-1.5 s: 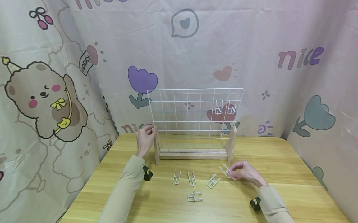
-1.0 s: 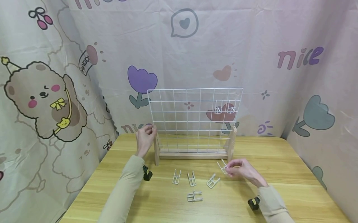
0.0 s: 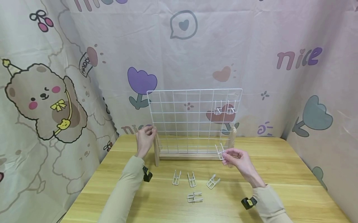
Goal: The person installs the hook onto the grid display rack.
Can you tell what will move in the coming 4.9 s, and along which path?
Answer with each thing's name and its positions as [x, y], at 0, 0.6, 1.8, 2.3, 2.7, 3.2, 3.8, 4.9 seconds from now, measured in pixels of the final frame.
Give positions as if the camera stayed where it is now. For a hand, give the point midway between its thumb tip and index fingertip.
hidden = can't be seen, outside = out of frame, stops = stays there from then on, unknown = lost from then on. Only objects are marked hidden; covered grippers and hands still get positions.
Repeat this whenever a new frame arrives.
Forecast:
white wire hook: [220, 152] [221, 139] [212, 120] [209, 114] [207, 110] [206, 107] stops
right hand: [220, 156] [220, 143] [211, 125] [208, 119] [206, 115] [205, 112] stops

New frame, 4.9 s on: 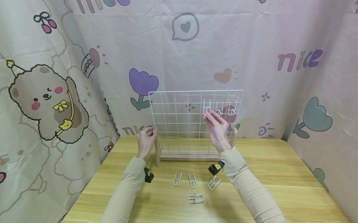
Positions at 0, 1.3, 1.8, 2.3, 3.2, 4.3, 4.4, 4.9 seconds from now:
right hand: [205, 112] [205, 115] [205, 117] [205, 124] [209, 163] [209, 174] stops

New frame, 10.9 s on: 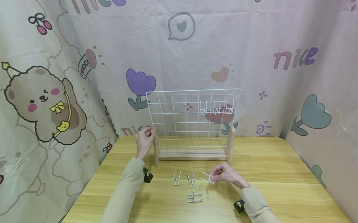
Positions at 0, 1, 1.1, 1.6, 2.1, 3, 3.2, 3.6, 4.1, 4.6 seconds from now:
white wire hook: [208, 178] [202, 168] [202, 167] [200, 159] [198, 152] [193, 133] [192, 129] [191, 124] [191, 119] [192, 117]
right hand: [208, 181] [203, 172] [203, 172] [201, 165] [197, 157] [192, 138] [191, 135] [190, 128] [190, 123] [190, 121]

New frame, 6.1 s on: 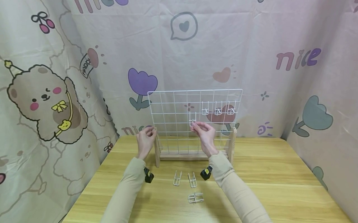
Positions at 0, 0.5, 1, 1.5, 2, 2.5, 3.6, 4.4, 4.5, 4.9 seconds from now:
white wire hook: [192, 180] [192, 180] [192, 180] [192, 180] [192, 180] [194, 181] [204, 178] stops
right hand: [190, 124] [191, 126] [192, 135] [188, 158] [188, 172] [192, 174] [201, 175] [202, 179] stops

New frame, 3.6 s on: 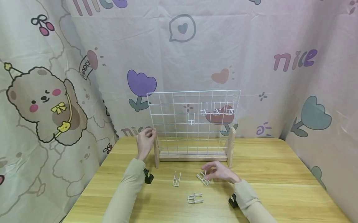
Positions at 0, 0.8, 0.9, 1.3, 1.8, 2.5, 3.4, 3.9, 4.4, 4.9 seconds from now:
white wire hook: [204, 178] [203, 179] [203, 179] [203, 179] [203, 179] [203, 178] [203, 176] [201, 173] [197, 168] [191, 162]
right hand: [200, 175] [201, 179] [201, 180] [202, 181] [203, 182] [203, 182] [202, 180] [200, 177] [196, 172] [190, 165]

